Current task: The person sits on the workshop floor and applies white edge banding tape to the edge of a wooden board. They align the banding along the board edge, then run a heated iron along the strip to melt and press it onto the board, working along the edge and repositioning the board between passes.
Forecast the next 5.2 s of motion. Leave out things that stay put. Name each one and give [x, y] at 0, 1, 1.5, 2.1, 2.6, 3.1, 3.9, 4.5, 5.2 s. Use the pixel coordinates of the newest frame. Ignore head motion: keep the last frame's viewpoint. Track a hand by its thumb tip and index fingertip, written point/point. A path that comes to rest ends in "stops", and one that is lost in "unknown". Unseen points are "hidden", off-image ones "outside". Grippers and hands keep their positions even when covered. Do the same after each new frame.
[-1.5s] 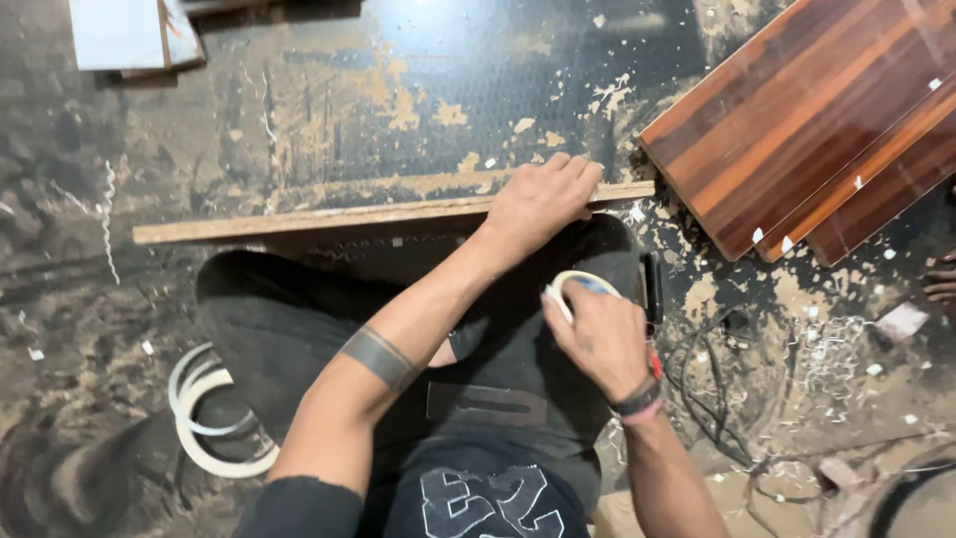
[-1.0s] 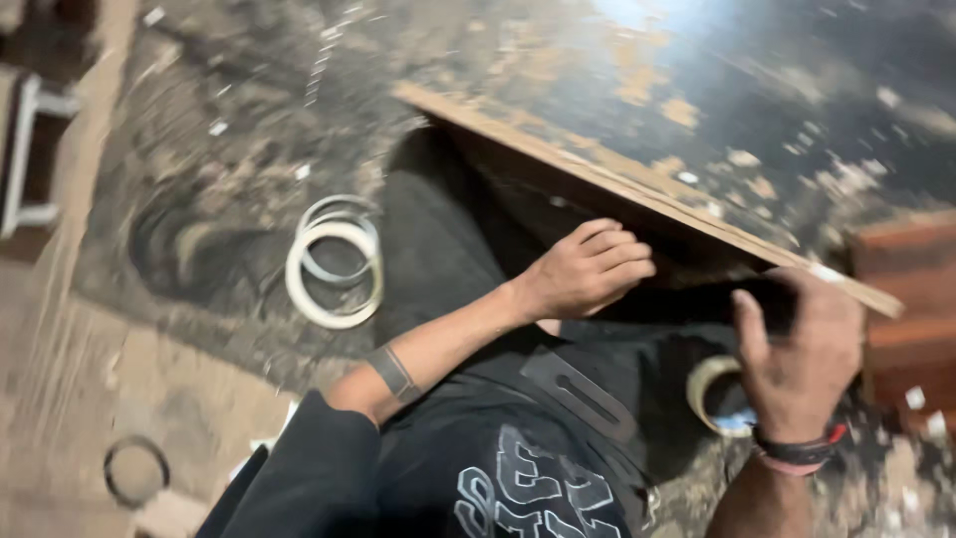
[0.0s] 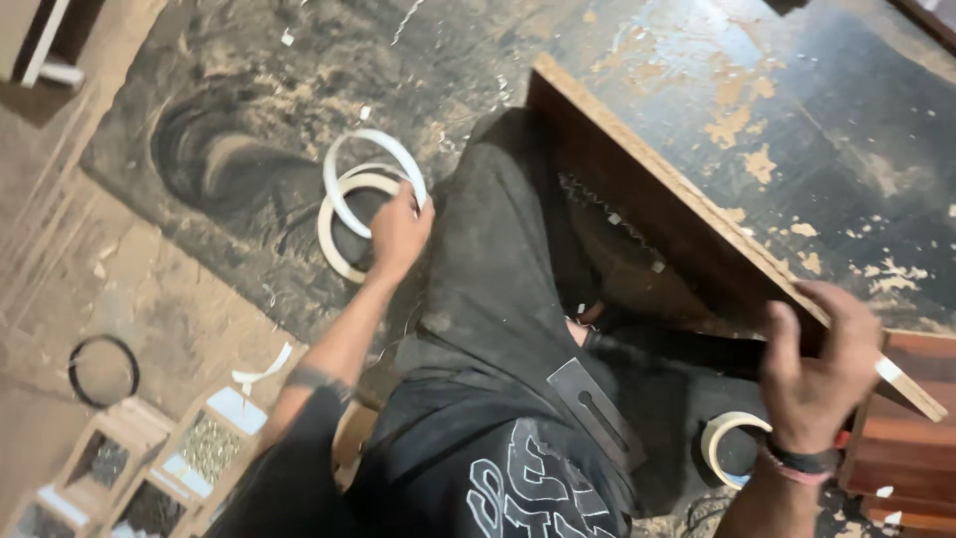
long brown wooden board: [702, 247] [678, 245] [670, 230] [682, 240] [703, 251] [698, 246] [673, 232] [664, 219] [658, 212]
white edge banding strip: [373, 179] [691, 208] [687, 206] [701, 218] [731, 244] [730, 236] [700, 217] [694, 197] [692, 196]
metal iron with black handle: [781, 456] [781, 456] [781, 456] [781, 456] [781, 456] [775, 459] outside [944, 381] outside
left hand: [427, 188]/[422, 181] [515, 33]/[520, 30] [517, 74]/[519, 62] [684, 291]/[696, 262] [872, 393]/[887, 393] [881, 389]/[886, 387] [885, 386]/[877, 378] [802, 313]/[821, 295] [780, 293]/[790, 273]
right hand: [778, 310]/[799, 298] [884, 389]/[903, 374] [910, 413]/[925, 396] [913, 416]/[925, 401] [917, 426]/[948, 406] [795, 421]/[775, 423] outside outside outside

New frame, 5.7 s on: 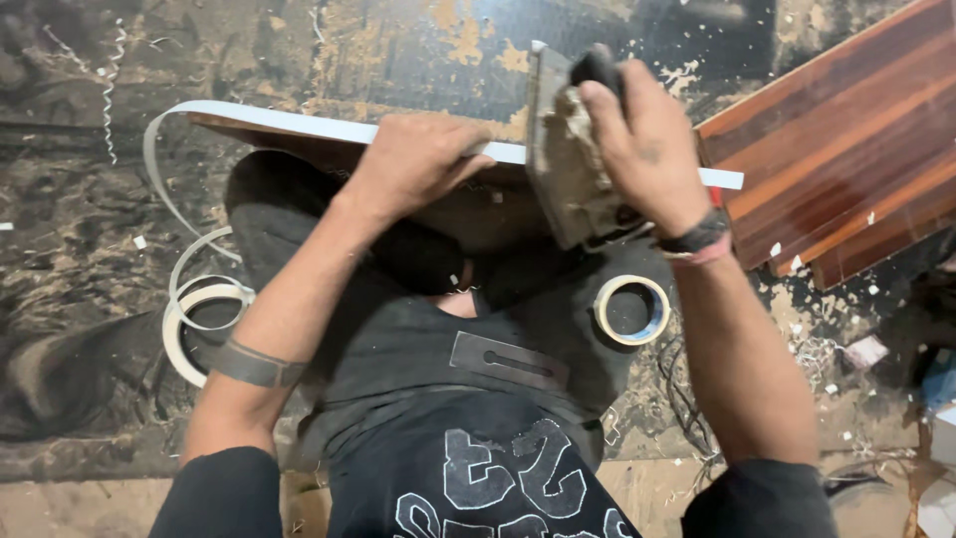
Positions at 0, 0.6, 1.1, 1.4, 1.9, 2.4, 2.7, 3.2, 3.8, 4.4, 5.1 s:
long brown wooden board: [478, 187] [459, 180] [458, 180] [438, 181] [418, 165] [448, 171] [450, 172] [487, 202] [485, 174] [462, 169] [462, 169]
white edge banding strip: [358, 133] [454, 137] [421, 141] [351, 134] [282, 130] [395, 145] [370, 142] [61, 127] outside outside [162, 260]
metal iron with black handle: [580, 149] [689, 161] [677, 154] [478, 133] [455, 126] [736, 169] [632, 147] [313, 118] [206, 101] [157, 111] [166, 123]
left hand: [487, 164]/[478, 139] [430, 149]/[415, 133] [435, 151]/[418, 131] [385, 140]/[369, 122] [312, 125]/[291, 107] [303, 133]/[286, 117] [305, 131]/[288, 115] [225, 106]/[212, 82] [193, 54]/[196, 61] [177, 60]/[195, 77] [149, 82]/[144, 62]
right hand: [585, 80]/[610, 88] [729, 127]/[719, 111] [721, 111]/[710, 110] [482, 63]/[493, 68] [455, 64]/[461, 64] [798, 119]/[785, 121] [673, 100]/[665, 104] [292, 30]/[316, 32] outside/[217, 1] outside/[188, 6] [157, 0]/[192, 12]

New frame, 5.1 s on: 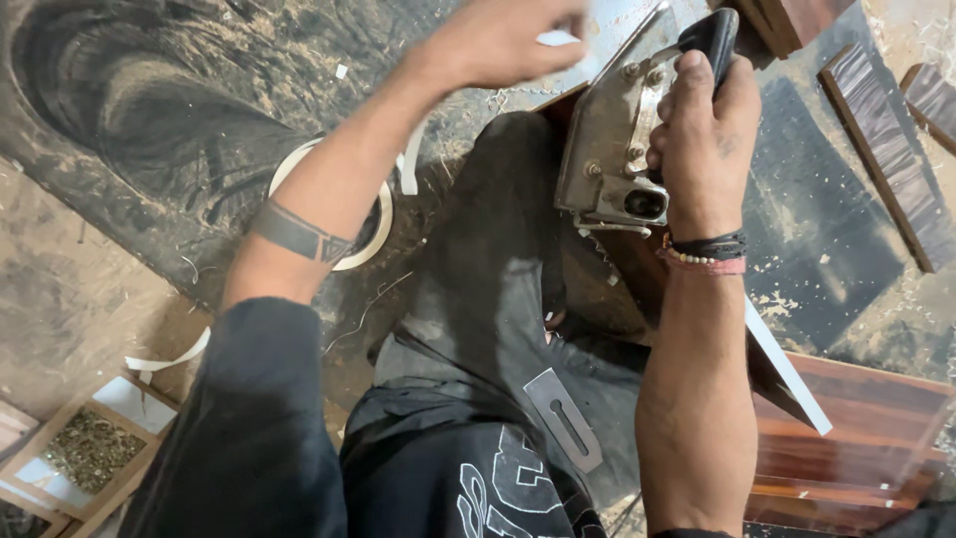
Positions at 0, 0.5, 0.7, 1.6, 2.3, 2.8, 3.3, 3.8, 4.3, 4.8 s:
long brown wooden board: [642, 269] [642, 269] [642, 269] [642, 269] [602, 240] [637, 289] [605, 261] [619, 282] [627, 293] [599, 262]
white edge banding strip: [777, 359] [777, 359] [777, 359] [849, 330] [723, 251] [748, 318] [735, 315] [833, 390] [837, 389] [761, 308]
curled white banding offcut: [409, 161] [352, 143] stops
metal iron with black handle: [624, 131] [627, 125] [631, 130] [795, 361] [752, 300] [678, 236] [859, 470] [697, 463] [707, 471] [707, 471]
left hand: [572, 56]/[569, 33] [516, 90]/[546, 58] [532, 83]/[576, 48] [679, 149]/[707, 123] [561, 103]/[574, 83] [543, 100]/[560, 78] [545, 112]/[570, 88] [703, 327]/[736, 301] [728, 336]/[740, 321] [686, 122]/[637, 115]
right hand: [693, 59]/[689, 76] [676, 57]/[667, 81] [673, 57]/[667, 79] [828, 326]/[809, 326] [763, 264]/[747, 262] [692, 179]/[695, 173] [878, 452]/[859, 446] [695, 434]/[693, 433] [797, 441]/[790, 439] [802, 366]/[778, 362]

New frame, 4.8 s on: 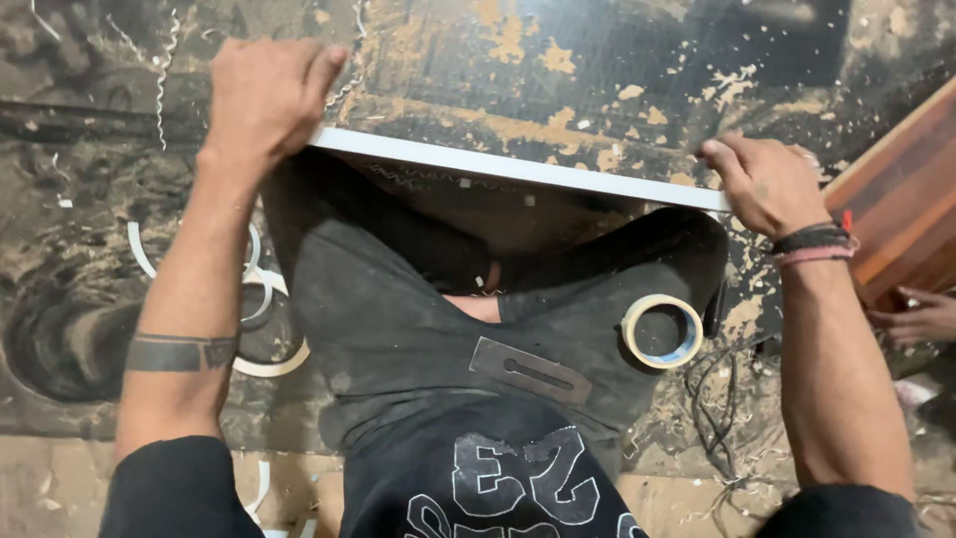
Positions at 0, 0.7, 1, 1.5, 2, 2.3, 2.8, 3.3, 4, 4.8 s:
long brown wooden board: [500, 187] [497, 192] [513, 184] [526, 183] [508, 187] [464, 181] [515, 187] [504, 177] [505, 181] [496, 189]
white edge banding strip: [500, 166] [487, 168] [501, 163] [511, 164] [507, 169] [473, 165] [530, 170] [495, 163] [499, 163] [502, 173]
left hand: [343, 47]/[320, 75] [312, 68]/[294, 87] [417, 96]/[408, 65] [429, 165]/[461, 110] [306, 146]/[304, 101] [324, 159]/[284, 119] [518, 197]/[546, 108] [409, 171]/[403, 92] [222, 99]/[237, 94] [265, 98]/[266, 97]
right hand: [712, 145]/[704, 155] [629, 143]/[636, 123] [730, 147]/[716, 140] [722, 156]/[708, 137] [313, 186]/[312, 96] [489, 198]/[499, 124] [820, 161]/[791, 101] [713, 158]/[724, 121] [778, 199]/[781, 192] [773, 205]/[767, 210]

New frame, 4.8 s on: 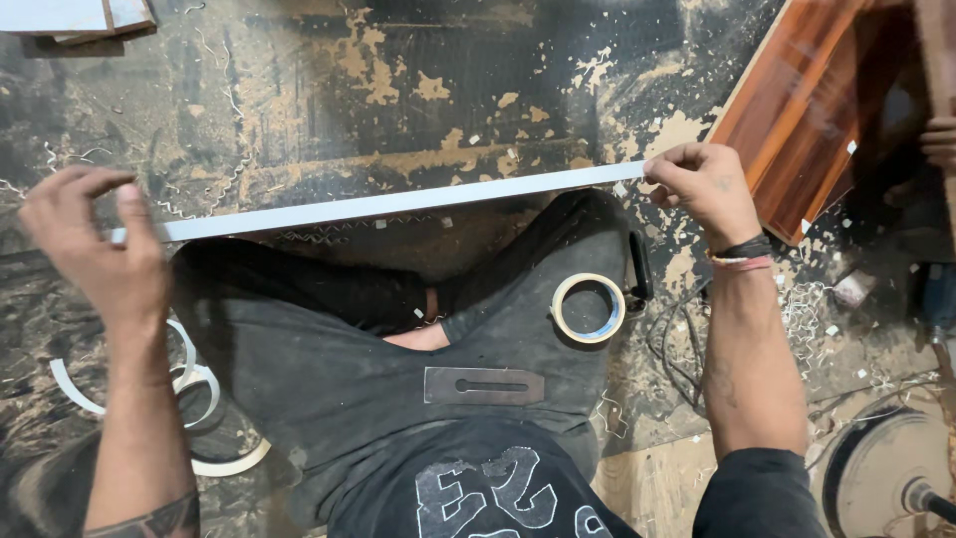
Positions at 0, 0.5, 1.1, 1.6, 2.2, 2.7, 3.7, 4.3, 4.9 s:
long brown wooden board: [381, 221] [395, 221] [393, 229] [399, 227] [422, 219] [410, 217] [419, 216] [451, 228] [488, 225]
white edge banding strip: [381, 205] [395, 201] [389, 212] [394, 209] [404, 206] [405, 203] [416, 200] [322, 212] [558, 189]
flat slotted metal blade: [484, 387] [484, 387] [497, 394] [425, 356] [366, 216] [241, 130] [232, 137] [485, 103] [437, 135]
left hand: [132, 199]/[133, 197] [391, 248]/[393, 229] [446, 424]/[445, 379] [454, 373]/[453, 362] [392, 276]/[417, 232] [325, 186]/[369, 185] [350, 191]/[357, 183] [574, 173]/[562, 172] [521, 185]/[538, 172]
right hand: [646, 162]/[646, 168] [668, 167]/[670, 174] [659, 150]/[651, 154] [661, 147]/[654, 153] [671, 152]/[634, 160] [669, 152]/[624, 161] [672, 155]/[619, 164] [668, 159]/[613, 173] [668, 161]/[611, 174]

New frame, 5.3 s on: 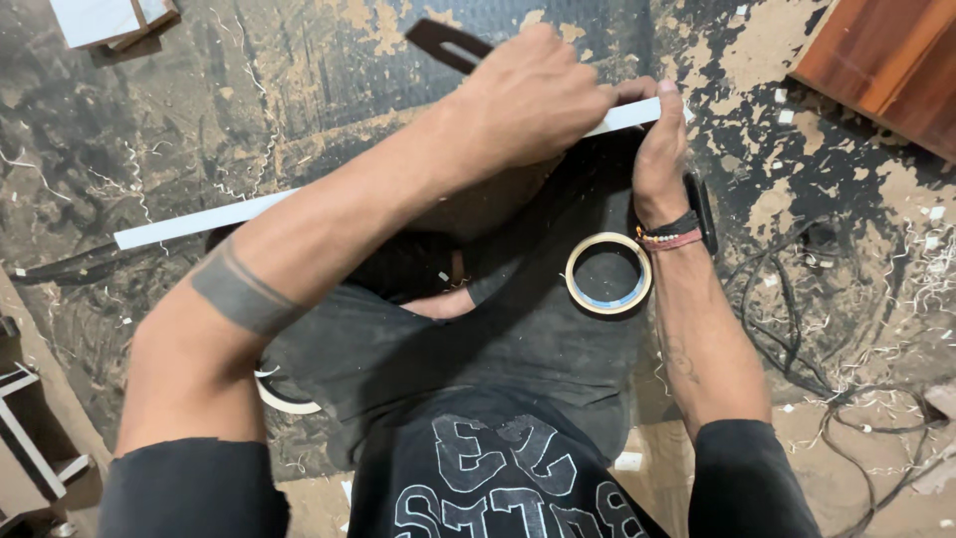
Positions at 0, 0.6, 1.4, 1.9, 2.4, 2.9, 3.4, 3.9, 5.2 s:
long brown wooden board: [418, 191] [399, 187] [244, 220] [248, 231] [309, 214] [252, 225] [227, 237] [255, 222] outside
white edge banding strip: [269, 205] [399, 172] [242, 212] [237, 216] [291, 193] [223, 206] [124, 222] [243, 203] [722, 2]
flat slotted metal blade: [460, 49] [374, 73] [290, 221] [413, 209] [322, 175] [184, 144] [54, 228] [357, 269] [466, 352]
left hand: [588, 105]/[579, 100] [511, 58]/[532, 39] [316, 234]/[304, 211] [158, 217]/[130, 197] [119, 224]/[121, 208] [108, 217]/[109, 203] [64, 255]/[65, 212] [111, 246]/[90, 226] [503, 162]/[483, 82]
right hand: [675, 83]/[614, 102] [678, 82]/[631, 89] [502, 167]/[497, 142] [429, 208]/[418, 171] [343, 166]/[312, 166] [182, 196]/[175, 203] [78, 213]/[68, 210] [355, 265]/[363, 251] [511, 116]/[550, 86]

